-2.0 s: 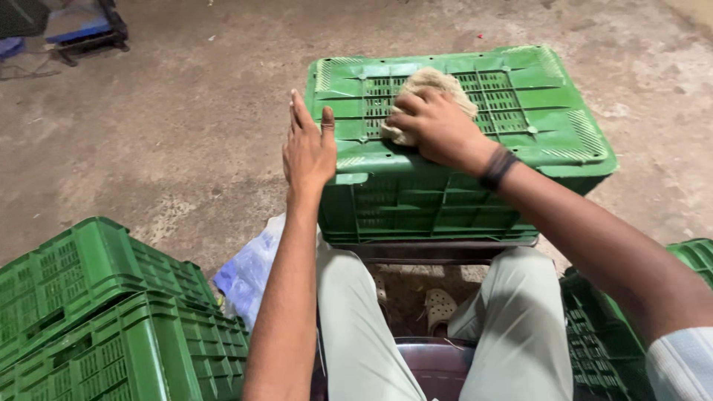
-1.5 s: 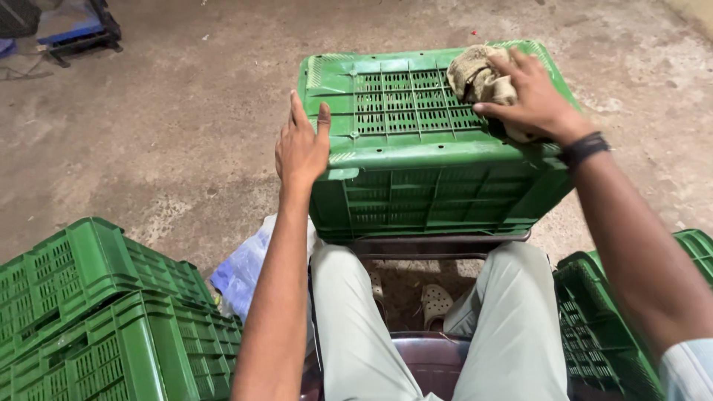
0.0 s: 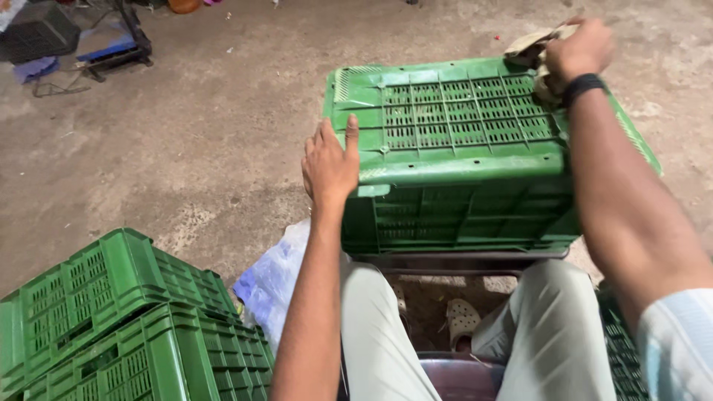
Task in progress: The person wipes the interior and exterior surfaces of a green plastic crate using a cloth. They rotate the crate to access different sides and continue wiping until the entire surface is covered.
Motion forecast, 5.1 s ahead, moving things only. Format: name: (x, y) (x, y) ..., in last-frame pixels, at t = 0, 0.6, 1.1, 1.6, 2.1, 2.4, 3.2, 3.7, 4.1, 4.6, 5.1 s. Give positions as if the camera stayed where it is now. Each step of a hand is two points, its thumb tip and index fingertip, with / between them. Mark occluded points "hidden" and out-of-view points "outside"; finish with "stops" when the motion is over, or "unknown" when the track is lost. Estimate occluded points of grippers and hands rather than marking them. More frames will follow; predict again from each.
beige cloth: (544, 61) (299, 122) (330, 98) (389, 169) (553, 129) (386, 141) (572, 128) (577, 88) (481, 78) (456, 113) (519, 90)
left hand: (356, 123)/(326, 121) (350, 125)/(309, 120) (305, 125)/(299, 112) (309, 121)/(309, 113) (347, 118)/(328, 120) (350, 120)/(334, 119) (347, 124)/(331, 122) (371, 130)/(333, 109) (367, 128)/(338, 115) (368, 125)/(339, 112) (362, 111)/(345, 107)
right hand: (553, 46)/(564, 29) (306, 114)/(292, 105) (339, 92)/(324, 87) (432, 185)/(406, 182) (572, 135)/(564, 123) (399, 167)/(383, 151) (589, 128)/(591, 110) (590, 74)/(594, 59) (474, 73)/(476, 55) (484, 131)/(467, 115) (537, 75)/(542, 62)

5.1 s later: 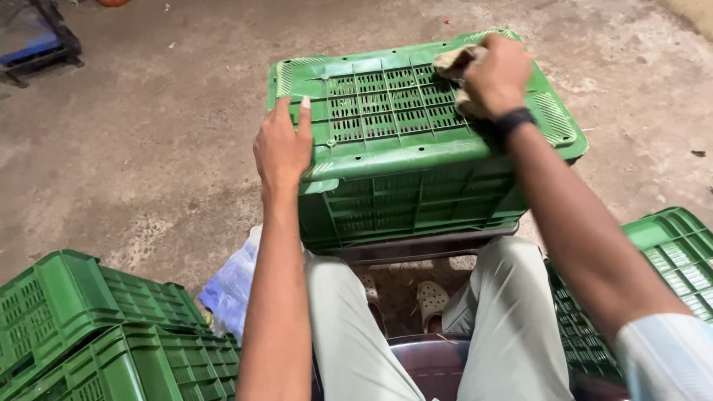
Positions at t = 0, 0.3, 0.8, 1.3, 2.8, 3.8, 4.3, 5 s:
beige cloth: (462, 74) (402, 57) (338, 79) (291, 117) (440, 77) (392, 101) (483, 78) (554, 97)
left hand: (307, 106)/(291, 103) (292, 94)/(279, 105) (265, 99)/(275, 112) (251, 98)/(258, 107) (364, 110)/(353, 96) (356, 96)/(347, 89) (349, 94)/(335, 89) (333, 92)/(334, 96)
right hand: (477, 58)/(480, 45) (397, 32)/(397, 22) (313, 58)/(323, 27) (271, 129)/(266, 107) (437, 100)/(436, 58) (407, 120)/(391, 92) (488, 97)/(494, 55) (545, 121)/(561, 78)

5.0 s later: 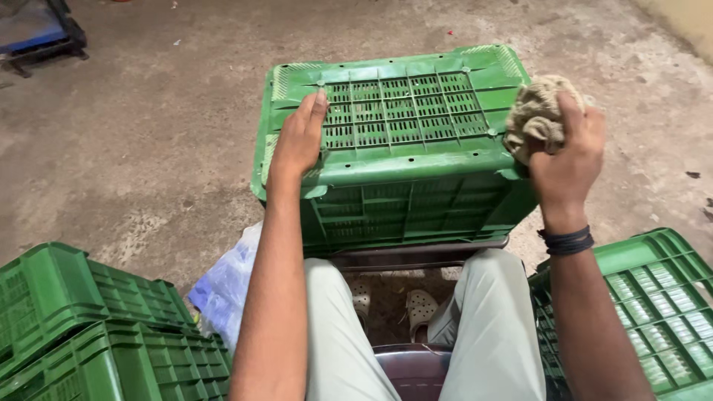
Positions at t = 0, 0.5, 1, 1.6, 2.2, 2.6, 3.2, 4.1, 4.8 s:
beige cloth: (540, 116) (298, 131) (330, 73) (354, 63) (351, 106) (446, 97) (548, 111) (537, 73) (332, 71)
left hand: (321, 98)/(324, 101) (259, 95)/(273, 103) (261, 105)/(264, 108) (306, 107)/(292, 97) (294, 100)/(285, 116) (305, 107)/(293, 118) (317, 111)/(293, 112) (334, 112)/(305, 107) (300, 87)/(261, 67)
right hand: (532, 139)/(548, 98) (324, 156)/(297, 113) (346, 69)/(331, 44) (353, 66)/(352, 35) (363, 124)/(340, 98) (442, 116)/(438, 85) (525, 131)/(552, 90) (543, 55)/(546, 32) (275, 77)/(272, 68)

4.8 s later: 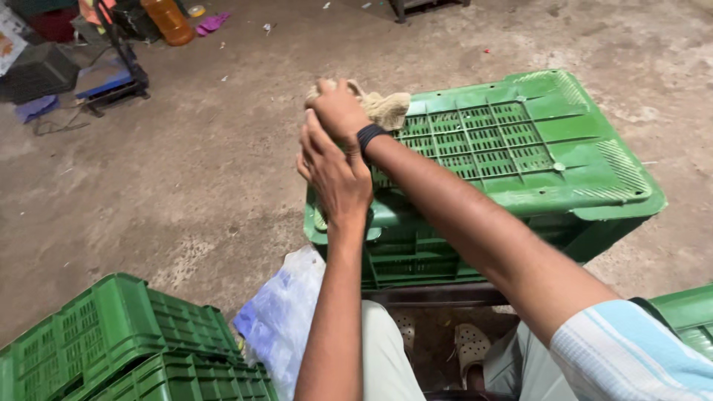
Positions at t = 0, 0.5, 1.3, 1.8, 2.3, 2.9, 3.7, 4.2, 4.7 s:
green plastic crate: (477, 178) (477, 178) (477, 178) (477, 178) (477, 178) (477, 178) (441, 153) (461, 189) (457, 186)
beige cloth: (373, 106) (395, 160) (413, 166) (453, 125) (476, 182) (658, 257) (664, 165) (709, 135) (587, 114)
left hand: (351, 132)/(310, 113) (316, 145)/(298, 135) (381, 158)/(370, 130) (392, 165)/(379, 140) (389, 163)/(378, 139) (309, 166)/(308, 147) (266, 154)/(281, 158) (301, 121)/(290, 145) (545, 131)/(516, 103)
right hand: (318, 115)/(315, 107) (398, 181)/(370, 163) (436, 182)/(410, 169) (456, 142)/(440, 127) (495, 213)/(471, 195) (664, 253)/(672, 232) (669, 137)/(664, 118) outside (610, 125)/(597, 100)

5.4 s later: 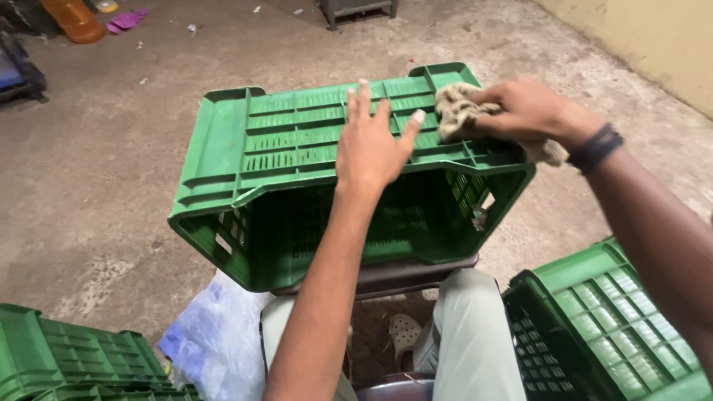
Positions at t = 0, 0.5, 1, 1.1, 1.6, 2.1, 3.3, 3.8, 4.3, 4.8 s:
green plastic crate: (356, 176) (359, 171) (363, 177) (363, 177) (366, 184) (379, 183) (383, 183) (371, 184) (374, 201) (392, 176)
beige cloth: (468, 114) (423, 128) (406, 77) (411, 99) (436, 131) (355, 157) (232, 160) (213, 145) (393, 130) (287, 103)
left hand: (421, 116)/(383, 99) (396, 107)/(372, 102) (375, 122)/(360, 115) (354, 126)/(339, 118) (258, 109)/(248, 94) (222, 114)/(221, 107) (156, 132)/(207, 124) (158, 130)/(176, 121) (271, 170)/(253, 144) (256, 130)/(255, 130)
right hand: (479, 121)/(467, 100) (451, 135)/(420, 119) (421, 96)/(402, 80) (432, 114)/(403, 97) (461, 150)/(425, 123) (348, 173)/(309, 139) (226, 175)/(198, 167) (232, 154)/(211, 150) (396, 127)/(378, 102) (271, 123)/(256, 114)

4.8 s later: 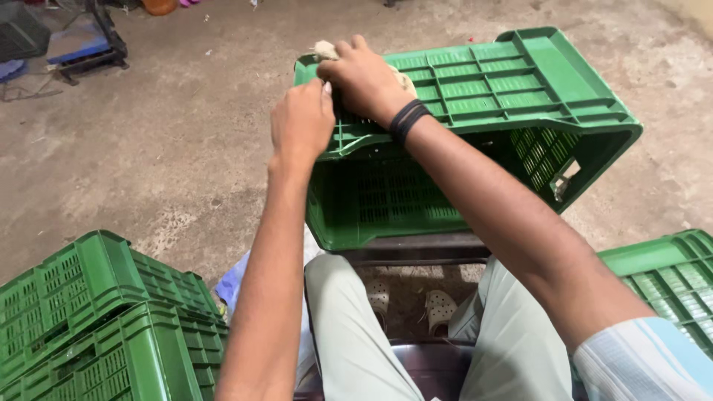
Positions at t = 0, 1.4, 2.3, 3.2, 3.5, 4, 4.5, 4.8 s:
green plastic crate: (459, 136) (436, 139) (435, 143) (436, 155) (449, 141) (438, 142) (427, 138) (438, 133)
beige cloth: (356, 69) (416, 65) (461, 65) (489, 78) (479, 76) (393, 75) (479, 79) (369, 65)
left hand: (332, 91)/(328, 93) (363, 93)/(324, 67) (353, 88)/(318, 72) (327, 79)/(312, 71) (339, 84)/(317, 72) (343, 98)/(325, 90) (361, 103)/(331, 86) (357, 98)/(317, 68)
right hand: (340, 88)/(328, 79) (413, 57)/(404, 45) (464, 61)/(449, 45) (493, 91)/(476, 73) (477, 85)/(464, 64) (400, 98)/(375, 89) (477, 76)/(476, 62) (351, 79)/(347, 73)

